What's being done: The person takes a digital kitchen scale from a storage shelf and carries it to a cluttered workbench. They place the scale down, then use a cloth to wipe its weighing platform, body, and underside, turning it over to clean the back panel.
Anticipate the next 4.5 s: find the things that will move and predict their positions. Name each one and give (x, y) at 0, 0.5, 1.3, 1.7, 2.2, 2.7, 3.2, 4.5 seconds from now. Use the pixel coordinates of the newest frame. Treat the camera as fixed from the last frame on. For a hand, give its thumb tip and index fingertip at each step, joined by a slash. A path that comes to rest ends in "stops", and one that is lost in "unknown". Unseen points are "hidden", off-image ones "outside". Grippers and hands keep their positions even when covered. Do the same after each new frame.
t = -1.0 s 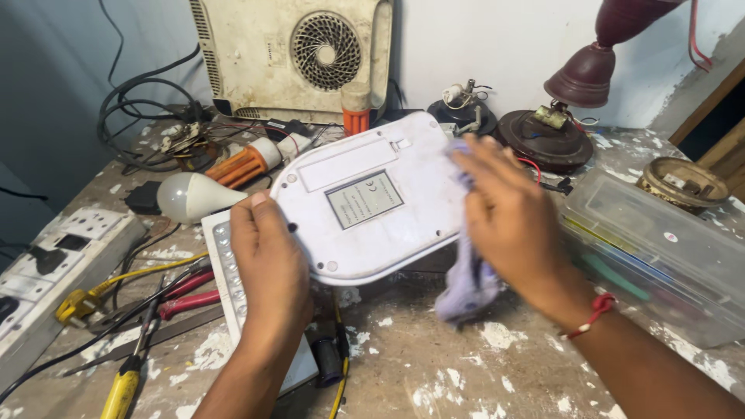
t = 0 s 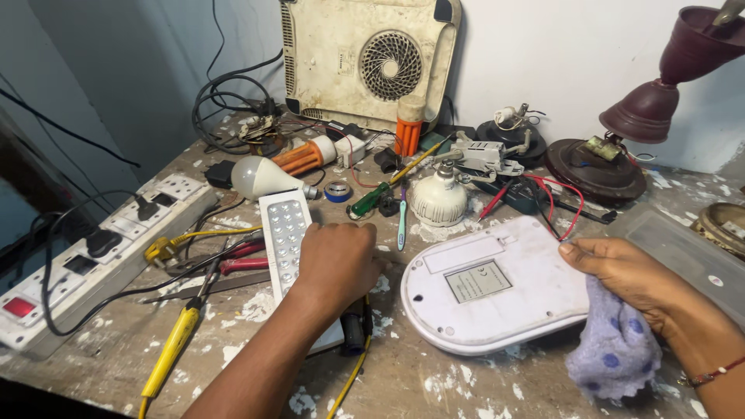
white digital kitchen scale: (495, 285) (487, 297) (482, 300) stops
purple polka-dot cloth: (611, 343) (590, 343) (317, 242) (326, 159) (329, 126) (403, 216) (412, 218) (510, 262)
yellow power cable: (359, 361) (371, 343) (234, 340) (218, 209) (223, 85) (262, 139) (263, 148) (263, 148)
left hand: (385, 266)/(364, 253) (378, 259)/(360, 256) (295, 179)/(310, 203) (224, 203)/(236, 205) (215, 100)/(206, 99) (241, 155)/(236, 150) (349, 171)/(340, 163) (421, 254)/(408, 246)
right hand: (564, 249)/(552, 265) (552, 270)/(569, 253) (335, 161)/(323, 181) (354, 89)/(343, 103) (337, 32)/(336, 55) (348, 174)/(366, 170) (391, 150)/(396, 151) (506, 245)/(510, 224)

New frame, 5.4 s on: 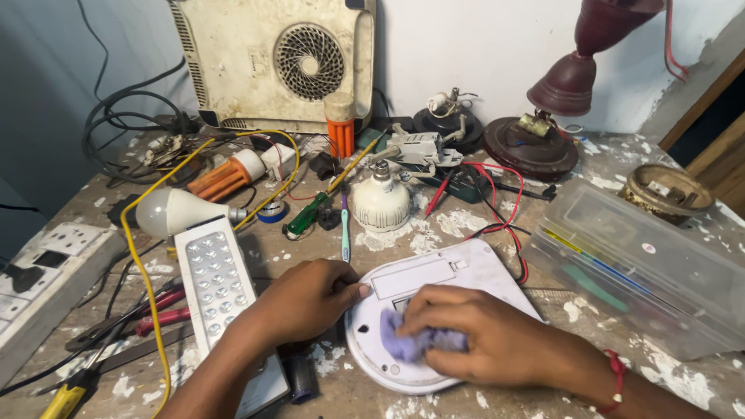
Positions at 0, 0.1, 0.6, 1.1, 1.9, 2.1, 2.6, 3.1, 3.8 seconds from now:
white digital kitchen scale: (436, 305) (434, 308) (422, 325) (428, 316) (444, 316) (445, 317) (450, 307) (445, 290) (381, 320)
purple polka-dot cloth: (417, 338) (438, 352) (420, 257) (458, 340) (582, 337) (595, 356) stops
left hand: (367, 290)/(352, 292) (365, 292)/(352, 294) (365, 294)/(352, 292) (364, 295)/(351, 291) (368, 296)/(354, 291) (379, 318)/(355, 285) (361, 358)/(370, 257) (346, 277)/(352, 235) (343, 271)/(335, 248)
right hand: (432, 358)/(412, 335) (461, 370)/(437, 345) (417, 279)/(410, 257) (452, 375)/(445, 332) (566, 321)/(566, 277) (547, 294)/(547, 262) (492, 258)/(493, 241) (531, 247)/(520, 241) (471, 315)/(464, 277)

